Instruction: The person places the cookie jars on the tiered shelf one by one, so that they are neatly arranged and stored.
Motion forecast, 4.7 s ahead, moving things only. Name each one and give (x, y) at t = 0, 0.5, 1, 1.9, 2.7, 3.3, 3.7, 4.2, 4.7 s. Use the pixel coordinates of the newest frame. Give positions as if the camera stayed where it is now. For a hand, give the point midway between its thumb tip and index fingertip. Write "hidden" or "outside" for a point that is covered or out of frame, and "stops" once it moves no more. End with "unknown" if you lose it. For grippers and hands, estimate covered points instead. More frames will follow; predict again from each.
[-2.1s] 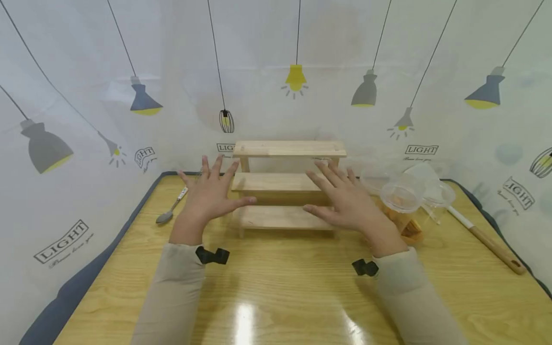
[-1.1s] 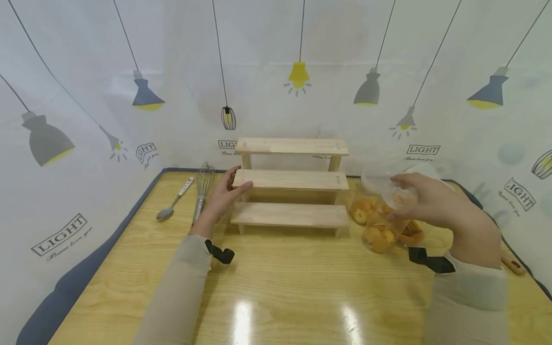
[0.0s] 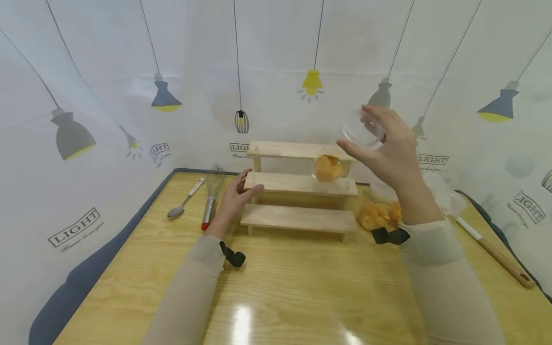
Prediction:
tall clear jar of round cookies: (344, 149) (292, 130) (283, 124) stops
tall clear jar of brown biscuits: (440, 211) (440, 211) (440, 211) (440, 211) (440, 211) (440, 211) (436, 220) stops
right hand: (347, 130) (294, 111) (281, 119) (281, 137) (309, 138) (441, 182) (426, 220) (420, 221) (421, 223)

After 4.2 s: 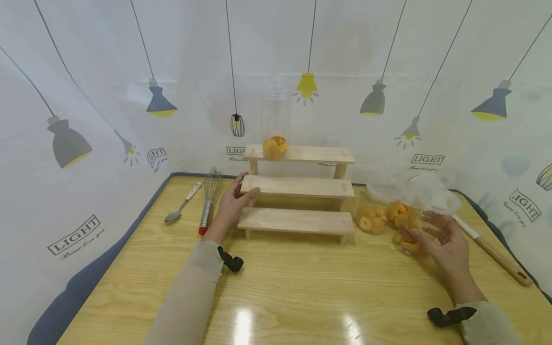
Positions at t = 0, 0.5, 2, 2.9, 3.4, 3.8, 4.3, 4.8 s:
tall clear jar of brown biscuits: (427, 221) (428, 222) (411, 192) (372, 151) (341, 129) (332, 128) stops
right hand: (416, 221) (418, 222) (403, 190) (366, 154) (339, 130) (333, 128) (328, 133) (326, 138)

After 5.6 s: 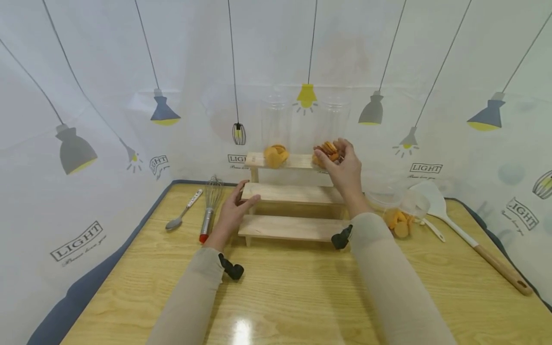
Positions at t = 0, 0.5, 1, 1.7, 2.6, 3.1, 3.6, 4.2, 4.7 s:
medium clear jar of round cookies: (379, 205) (379, 205) (379, 205) (379, 205) (375, 217) (374, 215) (374, 216) (382, 200) (352, 183)
right hand: (326, 146) (331, 138) (343, 136) (376, 173) (378, 202) (370, 219) (369, 221) (381, 208) (352, 188)

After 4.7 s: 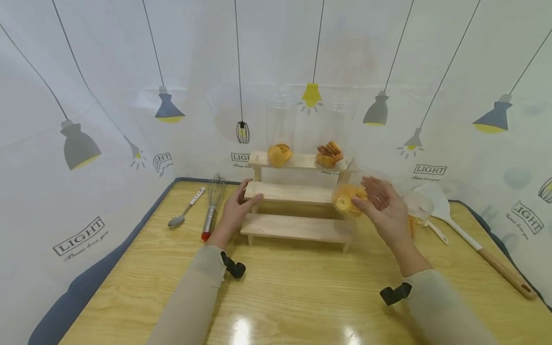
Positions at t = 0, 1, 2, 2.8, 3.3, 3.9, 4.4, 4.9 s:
medium clear jar of round cookies: (357, 183) (289, 175) (284, 173) stops
right hand: (355, 189) (292, 179) (291, 180) (295, 176) (325, 179) (417, 210) (406, 214) (403, 214)

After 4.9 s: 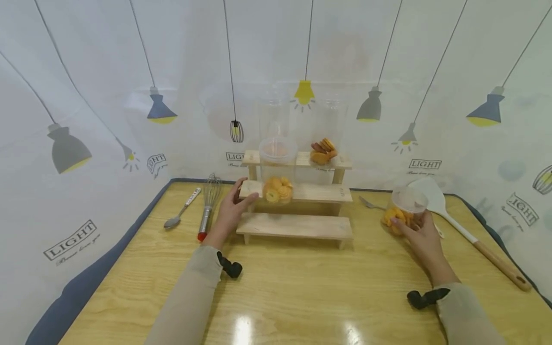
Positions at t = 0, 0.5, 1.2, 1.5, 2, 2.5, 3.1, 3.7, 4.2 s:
short clear jar of orange cookies: (403, 210) (402, 211) (408, 207) (399, 194) (371, 181) (348, 181) (330, 183) (324, 180) (324, 179)
right hand: (399, 210) (397, 210) (400, 206) (391, 198) (367, 183) (345, 179) (328, 185) stops

